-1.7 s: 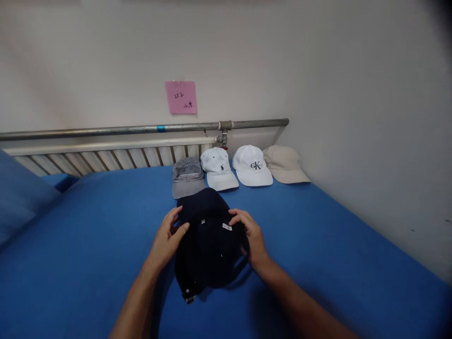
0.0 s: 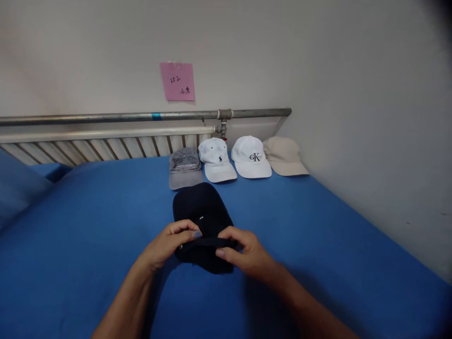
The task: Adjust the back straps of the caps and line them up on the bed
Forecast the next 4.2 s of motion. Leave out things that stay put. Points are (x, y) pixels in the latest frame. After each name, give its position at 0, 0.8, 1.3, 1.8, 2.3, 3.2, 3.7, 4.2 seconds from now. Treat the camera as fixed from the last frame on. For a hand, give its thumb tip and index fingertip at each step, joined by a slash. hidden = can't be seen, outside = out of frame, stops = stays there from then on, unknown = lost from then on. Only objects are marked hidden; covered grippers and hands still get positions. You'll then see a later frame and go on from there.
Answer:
left hand: (200, 233)/(199, 237) (200, 230)/(204, 231) (207, 231)/(200, 244) (200, 257)/(199, 252) (194, 237)/(196, 237) (195, 234)/(194, 233) (198, 236)/(199, 233) (200, 244)/(199, 237)
right hand: (219, 250)/(219, 251) (216, 245)/(215, 249) (203, 231)/(205, 236) (213, 216)/(218, 215) (210, 233)/(212, 231) (207, 240)/(208, 239) (204, 241)/(205, 239) (208, 248)/(205, 239)

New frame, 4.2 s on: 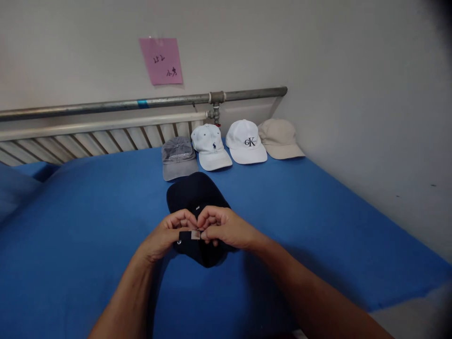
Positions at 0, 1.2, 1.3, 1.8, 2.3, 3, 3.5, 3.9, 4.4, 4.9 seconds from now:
left hand: (197, 231)/(195, 226) (194, 229)/(192, 226) (191, 224)/(192, 227) (187, 222)/(189, 229) (197, 248)/(193, 248) (191, 240)/(188, 236) (192, 246)/(187, 245) (189, 249)/(185, 246) (189, 240)/(185, 237) (185, 243)/(190, 240)
right hand: (204, 235)/(201, 227) (207, 236)/(201, 231) (206, 234)/(202, 231) (191, 258)/(186, 254) (193, 251)/(193, 242) (194, 243)/(200, 242) (192, 249)/(201, 245) (193, 244)/(199, 244) (192, 238)/(192, 235) (197, 234)/(201, 240)

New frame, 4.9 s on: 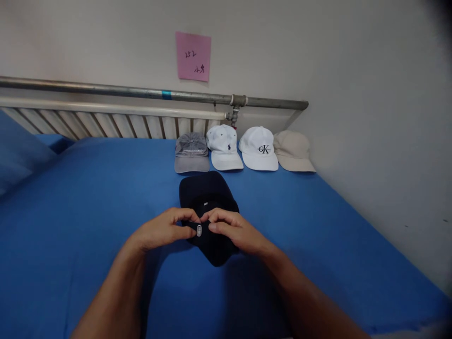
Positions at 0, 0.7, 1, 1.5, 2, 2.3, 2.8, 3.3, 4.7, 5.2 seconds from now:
left hand: (196, 232)/(200, 231) (196, 240)/(199, 235) (200, 230)/(203, 226) (205, 220)/(205, 210) (206, 221)/(204, 209) (209, 221)/(205, 209) (210, 221)/(207, 210) (211, 221)/(207, 211) (208, 219)/(206, 211) (205, 220)/(205, 211)
right hand: (209, 226)/(212, 232) (212, 230)/(210, 236) (213, 235)/(213, 240) (218, 218)/(217, 224) (216, 220)/(216, 227) (216, 223)/(218, 229) (218, 222)/(221, 230) (215, 221)/(217, 227) (214, 222)/(211, 211) (216, 223)/(213, 221)

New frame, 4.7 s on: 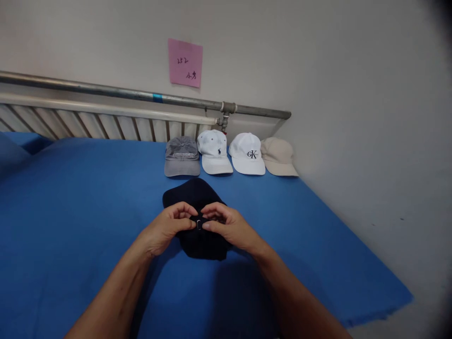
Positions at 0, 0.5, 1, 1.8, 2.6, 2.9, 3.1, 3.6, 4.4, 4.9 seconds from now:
navy baseball cap: (198, 211) (199, 213) (200, 214) (199, 216) (198, 221) (200, 221) (200, 221) (200, 221) (206, 239) (152, 254)
left hand: (197, 223)/(195, 215) (194, 224)/(194, 216) (197, 230)/(197, 225) (190, 226)/(196, 227) (193, 227)/(198, 223) (195, 227)/(193, 231) (194, 224)/(191, 234) (195, 228)/(188, 237) (177, 253)/(174, 259) unknown
right hand: (203, 226)/(200, 215) (205, 227)/(202, 225) (207, 227)/(203, 229) (216, 226)/(210, 225) (218, 218)/(221, 226) (220, 218)/(222, 226) (218, 217)/(221, 223) (221, 228)/(221, 231) (228, 205)/(220, 198) (216, 227)/(207, 227)

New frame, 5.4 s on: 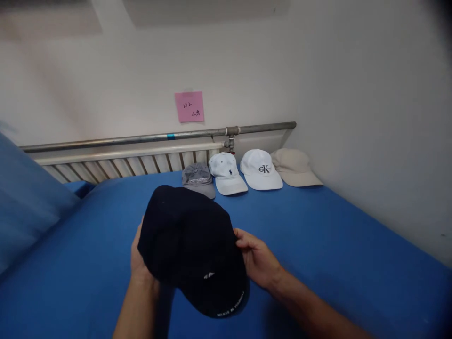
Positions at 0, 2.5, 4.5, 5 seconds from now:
navy baseball cap: (193, 247) (205, 256) (185, 273) (190, 264)
right hand: (237, 245)/(236, 241) (241, 218)/(230, 225) (220, 256)/(215, 250) (220, 250)/(218, 244)

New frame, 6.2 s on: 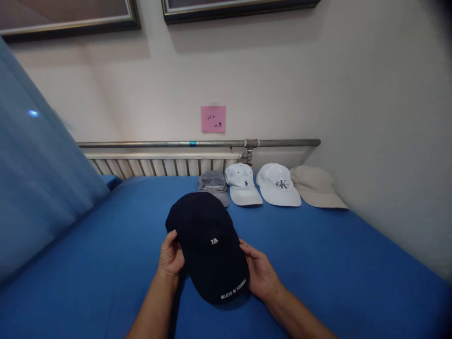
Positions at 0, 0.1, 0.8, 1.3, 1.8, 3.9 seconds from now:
navy baseball cap: (208, 245) (207, 246) (211, 251) (222, 287) (225, 290) (204, 330)
left hand: (179, 232)/(181, 223) (177, 233)/(179, 224) (180, 253)/(184, 242) (188, 274)/(191, 268) (184, 267)/(189, 265) (183, 297)/(211, 297)
right hand: (237, 246)/(235, 238) (237, 246)/(236, 238) (242, 253)/(239, 243) (254, 252)/(250, 252) (251, 251)/(250, 252) (266, 330)/(248, 300)

